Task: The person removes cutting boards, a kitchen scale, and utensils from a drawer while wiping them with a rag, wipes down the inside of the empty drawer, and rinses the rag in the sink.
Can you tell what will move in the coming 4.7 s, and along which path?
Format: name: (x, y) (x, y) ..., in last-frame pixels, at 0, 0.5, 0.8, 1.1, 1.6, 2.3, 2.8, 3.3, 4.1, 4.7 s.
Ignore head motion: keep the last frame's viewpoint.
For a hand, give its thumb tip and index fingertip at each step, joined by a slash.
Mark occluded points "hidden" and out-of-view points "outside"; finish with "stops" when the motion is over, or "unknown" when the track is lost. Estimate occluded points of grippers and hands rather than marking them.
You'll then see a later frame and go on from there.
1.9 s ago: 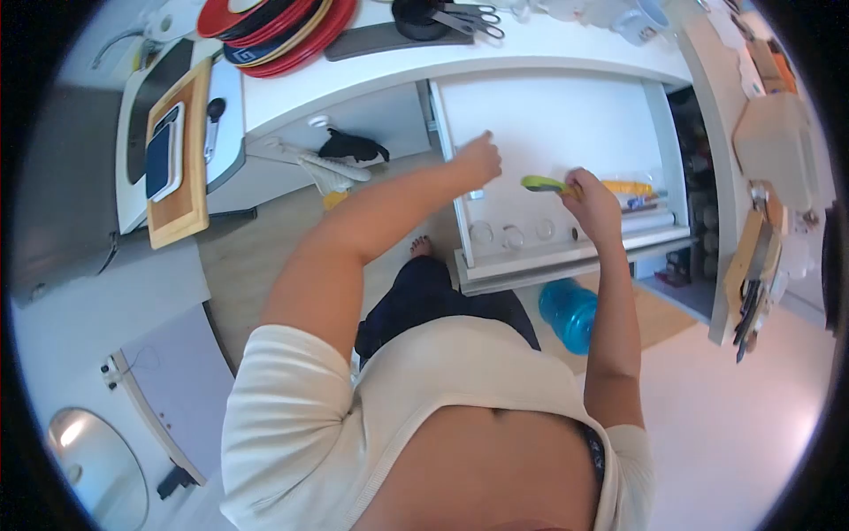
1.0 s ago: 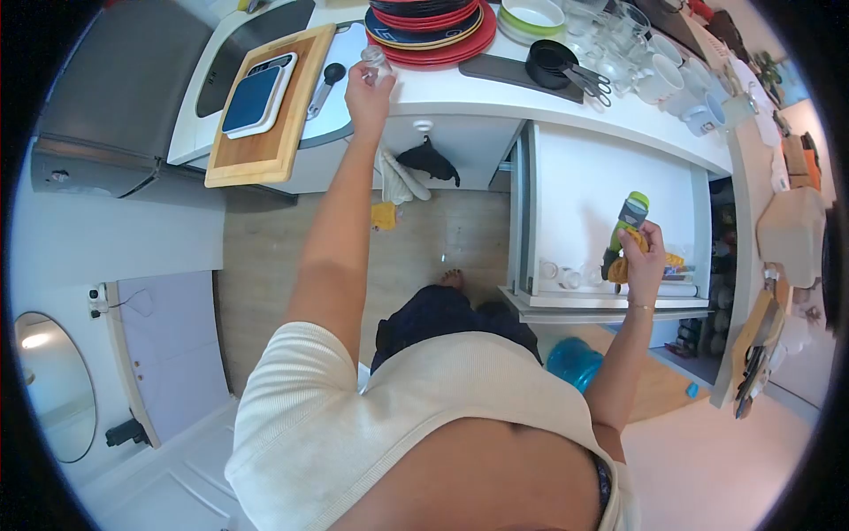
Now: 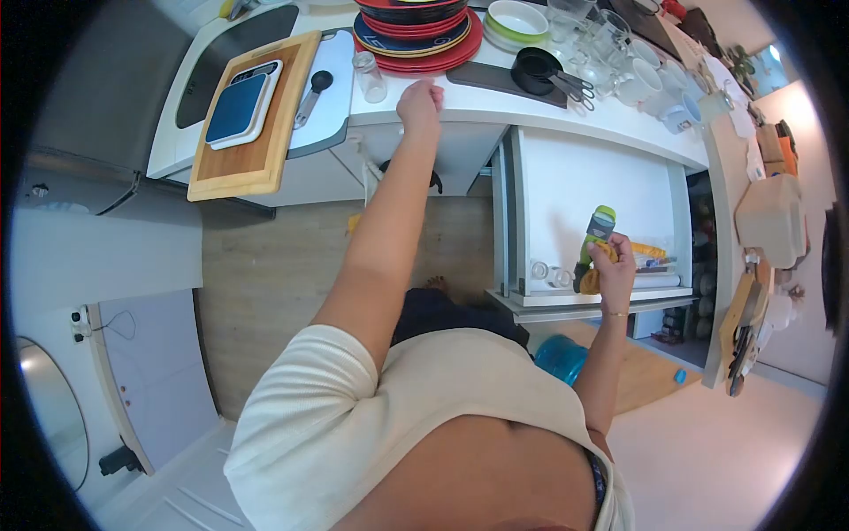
yellow and dark green rag: (594, 268) (390, 194) (296, 131) (295, 133) (410, 213) (553, 277) (555, 214) (428, 72) (415, 45) (460, 205)
long green and grey utensil: (594, 240) (367, 159) (285, 108) (273, 110) (290, 109) stops
small clear glass jar: (540, 271) (540, 271) (540, 271) (540, 271) (540, 271) (553, 238) (563, 213) (510, 164) (402, 87) (404, 86)
small clear glass jar: (558, 277) (558, 277) (558, 277) (558, 277) (558, 277) (574, 250) (586, 227) (448, 87) (433, 81) (433, 81)
small clear glass jar: (582, 273) (582, 273) (582, 273) (582, 273) (582, 273) (590, 248) (596, 227) (460, 77) (459, 84) (465, 87)
left hand: (430, 78)/(433, 79) (385, 224)/(384, 228) (342, 273)/(341, 272) (341, 293)/(340, 296) (431, 234)/(416, 206) (551, 278)/(557, 267) (547, 230)/(536, 210) (408, 92)/(402, 77) (407, 64)/(394, 40) (463, 215)/(452, 180)
right hand: (593, 245)/(602, 239) (358, 153)/(369, 140) (279, 91)/(285, 95) (273, 95)/(282, 91) (404, 221)/(404, 201) (569, 286)/(561, 265) (593, 238)/(592, 213) (463, 93)/(456, 69) (455, 97)/(455, 61) (506, 222)/(503, 209)

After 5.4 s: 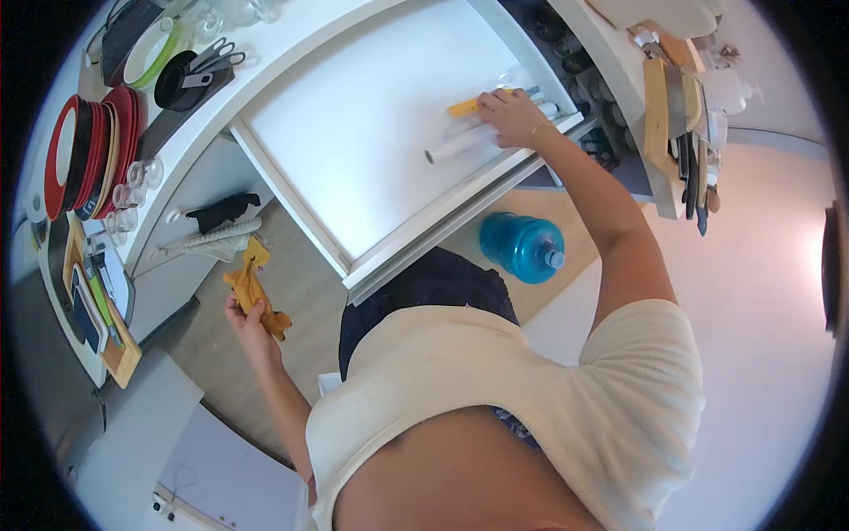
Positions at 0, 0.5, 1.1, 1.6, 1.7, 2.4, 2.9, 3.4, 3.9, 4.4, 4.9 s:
yellow and dark green rag: (255, 292) (278, 318) (287, 291) (284, 303) (284, 299) (357, 201) (505, 141) (485, 54) (391, 53) (300, 67) (283, 141)
bundle of wrap rolls and packets: (483, 126) (489, 127) outside outside outside stops
left hand: (258, 301)/(239, 288) (282, 317)/(258, 308) (294, 298)/(268, 286) (291, 308)/(268, 301) (292, 302)/(267, 294) (364, 250)/(346, 222) (410, 260)/(387, 243) (446, 238)/(405, 234) (433, 232)/(400, 232) (421, 230)/(395, 234) (420, 234)/(398, 237)
right hand: (501, 133)/(475, 110) (511, 130)/(495, 109) outside outside outside (359, 215)/(344, 214) (522, 124)/(514, 109) (485, 44)/(491, 39) outside (286, 65)/(289, 48) (288, 145)/(273, 145)

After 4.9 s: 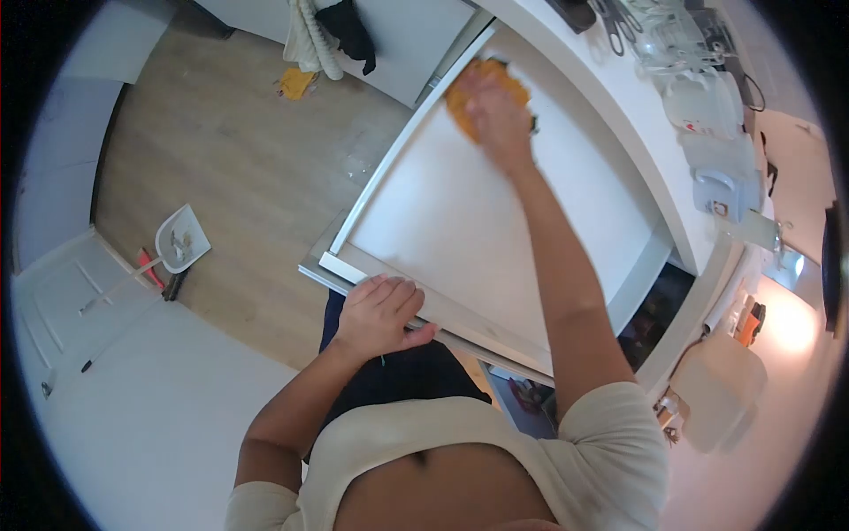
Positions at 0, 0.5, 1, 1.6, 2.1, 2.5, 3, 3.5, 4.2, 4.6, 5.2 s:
yellow and dark green rag: (480, 98) (573, 176) (491, 96) (483, 122) (488, 140) (515, 62) (497, 68) (466, 74) (399, 223) (426, 241) (467, 231)
left hand: (433, 320)/(417, 296) (435, 325)/(421, 297) (434, 317)/(420, 293) (433, 315)/(420, 294) (433, 314)/(421, 291) (433, 315)/(419, 295) (436, 311)/(423, 301) (433, 314)/(422, 299) (312, 253)/(313, 240) (347, 228)/(337, 217) (356, 214)/(350, 204)
right hand: (476, 105)/(472, 86) (582, 175)/(597, 158) (492, 92)/(502, 71) (482, 138)/(478, 123) (502, 150)/(489, 129) (507, 47)/(505, 49) (523, 74)/(517, 50) (479, 75)/(465, 56) (408, 230)/(393, 217) (446, 243)/(425, 236) (472, 240)/(453, 225)

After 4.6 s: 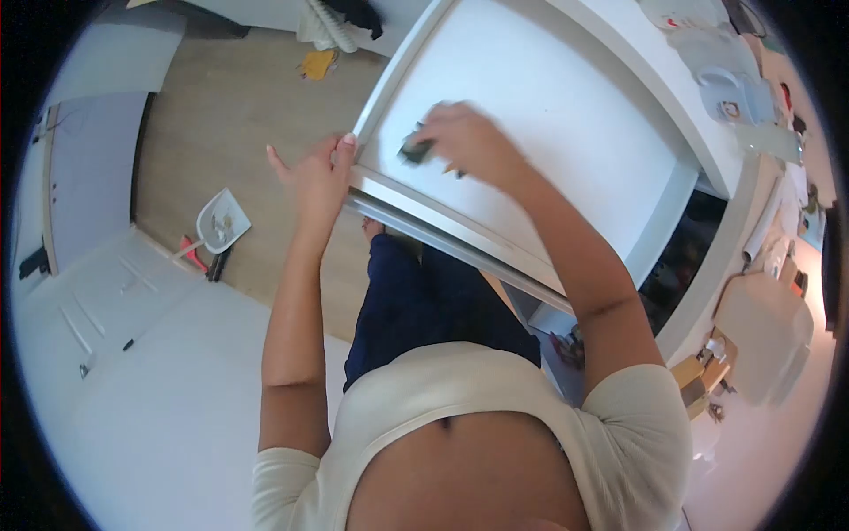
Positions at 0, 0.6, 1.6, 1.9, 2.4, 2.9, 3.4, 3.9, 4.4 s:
yellow and dark green rag: (424, 146) (471, 145) (644, 150) (616, 94) (667, 142) (693, 171) (645, 268) (626, 245) (538, 217)
left hand: (348, 137)/(344, 137) (358, 129)/(356, 126) (363, 127)/(357, 124) stops
right hand: (444, 146)/(424, 142) (478, 154)/(455, 140) (655, 147)/(657, 134) (606, 108)/(608, 91) (665, 152)/(670, 145) (691, 177)/(700, 163) (640, 288)/(653, 261) (622, 260)/(625, 244) (537, 233)/(537, 222)

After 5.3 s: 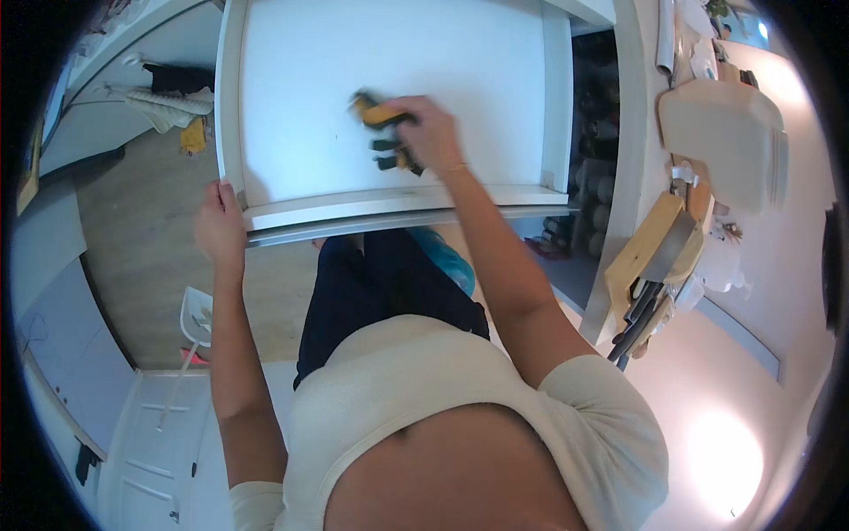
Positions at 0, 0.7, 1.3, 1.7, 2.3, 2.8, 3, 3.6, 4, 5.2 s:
yellow and dark green rag: (385, 130) outside outside (296, 1) outside (303, 56) outside outside (268, 69) (335, 151)
right hand: (404, 124)/(392, 104) (448, 11)/outside outside (315, 0)/(291, 1) outside (328, 39)/(305, 35) outside outside (266, 76)/(244, 92) (358, 122)/(336, 136)

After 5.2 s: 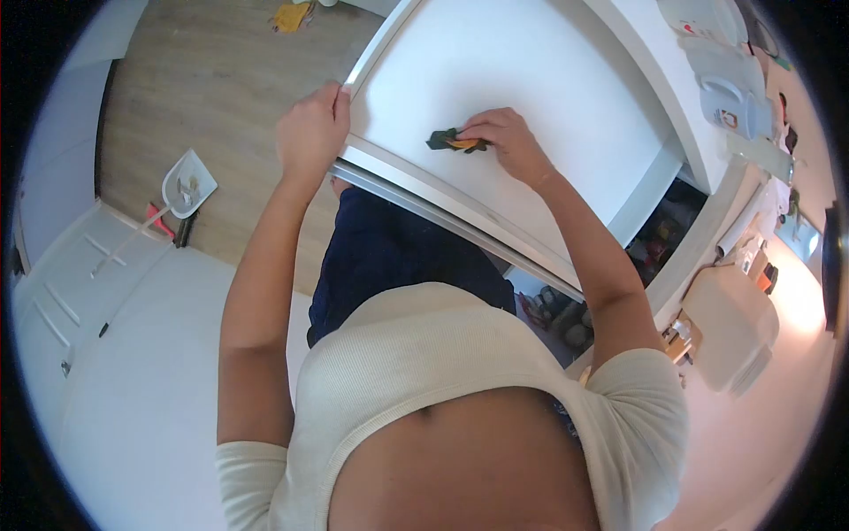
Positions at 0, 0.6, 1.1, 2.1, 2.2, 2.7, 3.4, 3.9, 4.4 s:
yellow and dark green rag: (458, 141) (478, 141) (473, 111) (407, 133) (413, 116) (426, 81) (414, 160) (450, 131) (404, 140)
right hand: (494, 132)/(469, 130) (478, 167)/(478, 129) (475, 113)/(487, 93) (413, 146)/(422, 118) (422, 131)/(435, 104) (449, 78)/(440, 59) (420, 158)/(401, 154) (455, 157)/(449, 116) (418, 148)/(408, 138)

